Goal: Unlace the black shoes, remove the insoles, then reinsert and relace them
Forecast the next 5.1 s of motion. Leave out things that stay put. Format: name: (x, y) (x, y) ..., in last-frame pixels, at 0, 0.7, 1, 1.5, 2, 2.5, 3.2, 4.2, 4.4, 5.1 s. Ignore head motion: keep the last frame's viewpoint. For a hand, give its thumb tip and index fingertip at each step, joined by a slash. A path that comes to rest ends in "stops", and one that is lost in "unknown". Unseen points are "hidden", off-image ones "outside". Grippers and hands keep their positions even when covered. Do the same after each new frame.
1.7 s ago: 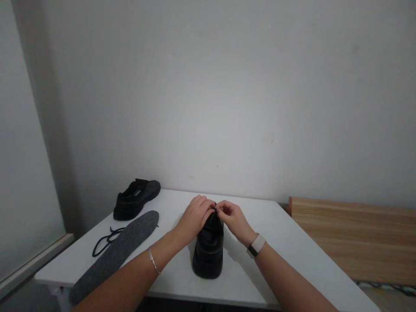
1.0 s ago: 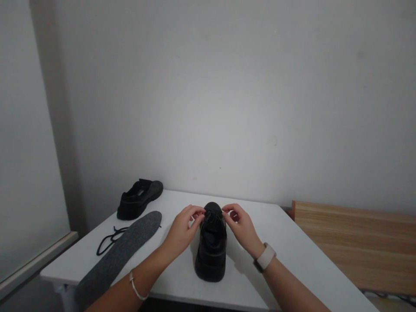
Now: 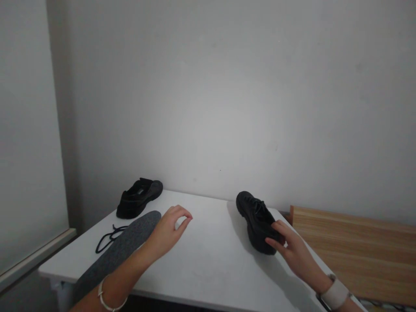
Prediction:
black leather shoe: (258, 223) (289, 225) (288, 223) (291, 227) stops
black leather shoe: (138, 198) (142, 198) (145, 194) (203, 227) (213, 240) (218, 242) (226, 251) (231, 270) stops
gray felt insole: (118, 254) (118, 254) (118, 254) (118, 254) (118, 254) (123, 247) (166, 242) (229, 209) (223, 212) (263, 213)
left hand: (189, 218)/(192, 221) (134, 203)/(132, 200) (152, 195)/(149, 195) (208, 236)/(205, 238) (227, 261)/(226, 253) (128, 235)/(120, 239) (170, 221)/(162, 228) (237, 224)/(235, 202) (222, 206)/(225, 197) (224, 209)/(227, 208)
right hand: (267, 238)/(267, 235) (299, 232)/(298, 223) (296, 227)/(294, 220) (224, 221)/(223, 213) (219, 211)/(217, 212) (223, 209)/(221, 211) (230, 213)/(228, 214) (219, 249)/(227, 204) (237, 247)/(225, 216) (265, 231)/(260, 228)

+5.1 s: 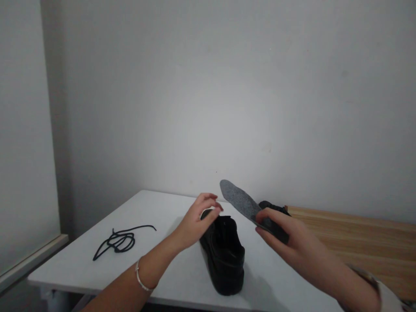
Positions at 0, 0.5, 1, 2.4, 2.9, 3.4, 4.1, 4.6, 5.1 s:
black leather shoe: (223, 254) (222, 253) (221, 253) (222, 255) (221, 255) (222, 256) (219, 255) (211, 258) (211, 257)
gray felt insole: (254, 212) (256, 240) (245, 234) hidden hidden hidden hidden hidden hidden
black shoelace: (120, 241) (120, 241) (120, 241) (120, 241) (120, 241) (120, 241) (120, 241) (119, 241) (135, 229)
left hand: (219, 210)/(222, 208) (216, 237)/(221, 210) (213, 220)/(221, 209) (212, 222)/(220, 209) (212, 223)/(220, 210) (216, 222)/(223, 211) (208, 224)/(219, 230) (115, 229)/(119, 228) (140, 211)/(138, 212)
right hand: (257, 230)/(253, 227) (263, 249)/(267, 258) (247, 235)/(252, 240) (217, 238)/(216, 235) (229, 251)/(215, 242) unknown

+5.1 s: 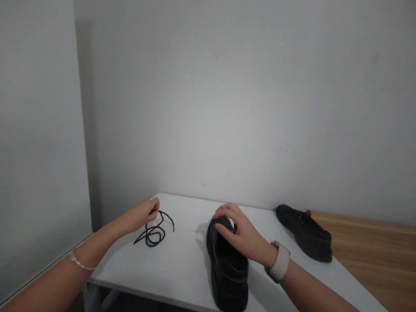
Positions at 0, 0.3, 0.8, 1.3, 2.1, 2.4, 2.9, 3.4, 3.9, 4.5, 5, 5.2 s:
black shoelace: (154, 231) (198, 231) (213, 202) (264, 226) (251, 228) (269, 232) (254, 232) (247, 233) (248, 233) (248, 233) (251, 245) (251, 246)
left hand: (158, 214)/(156, 215) (198, 204)/(197, 203) (145, 194)/(150, 188) (132, 196)/(134, 192) (206, 244)/(211, 239) (210, 240)/(210, 240) (210, 224)/(211, 223) (213, 227)/(214, 228) (213, 229)/(214, 231) (214, 228)/(216, 227) (214, 228)/(217, 226) (214, 228)/(219, 222)
right hand: (218, 228)/(214, 222) (193, 211)/(193, 206) (292, 185)/(290, 190) (330, 200)/(327, 201) (243, 215)/(241, 219) (240, 220)/(238, 219) (240, 228)/(240, 230) (238, 230)/(238, 232) (238, 229)/(237, 233) (238, 228)/(238, 230) (239, 224)/(236, 224) (237, 220)/(233, 225)

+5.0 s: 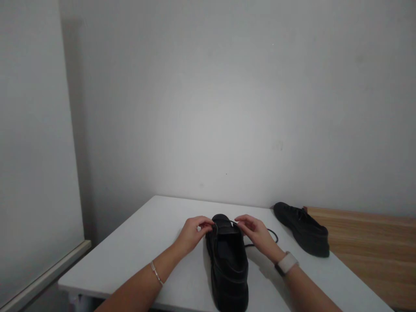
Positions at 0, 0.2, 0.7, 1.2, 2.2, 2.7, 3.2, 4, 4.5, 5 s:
black shoelace: (250, 244) (250, 244) (250, 247) (218, 224) (233, 198) (249, 177) (244, 167) (249, 180) (241, 215) (237, 222)
left hand: (212, 228)/(215, 226) (213, 228)/(217, 222) (212, 229)/(217, 224) (213, 229)/(216, 224) (206, 229)/(211, 230) (211, 223)/(218, 221) (227, 234)/(227, 219) (258, 162)/(257, 171) (186, 167)/(189, 173) (187, 203)/(188, 206)
right hand: (238, 223)/(234, 223) (235, 219)/(231, 225) (234, 222)/(229, 224) (223, 224)/(219, 223) (236, 186)/(235, 190) (265, 147)/(262, 147) (260, 136)/(256, 135) (260, 137)/(257, 137) (303, 165)/(314, 176) unknown

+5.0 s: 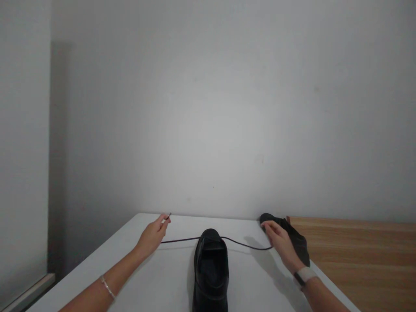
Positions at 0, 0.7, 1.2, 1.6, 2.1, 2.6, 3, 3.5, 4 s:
left hand: (170, 221)/(171, 223) (201, 240)/(200, 244) (201, 240)/(199, 243) (202, 243)/(201, 245) (202, 243)/(202, 245) (201, 243)/(201, 244) stops

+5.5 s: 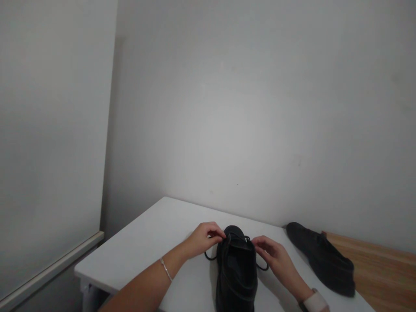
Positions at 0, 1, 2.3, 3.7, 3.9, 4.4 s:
black shoelace: (246, 239) (237, 241) (254, 224) (271, 267) (271, 268) (259, 248)
left hand: (225, 240)/(227, 239) (224, 241)/(226, 239) (234, 198)/(235, 204) (239, 228)/(232, 232) (237, 228)/(231, 232) (230, 207)/(230, 220)
right hand: (254, 246)/(252, 246) (248, 238)/(244, 241) (266, 174)/(265, 174) (260, 249)/(263, 255) (262, 251)/(265, 256) (259, 231)/(261, 237)

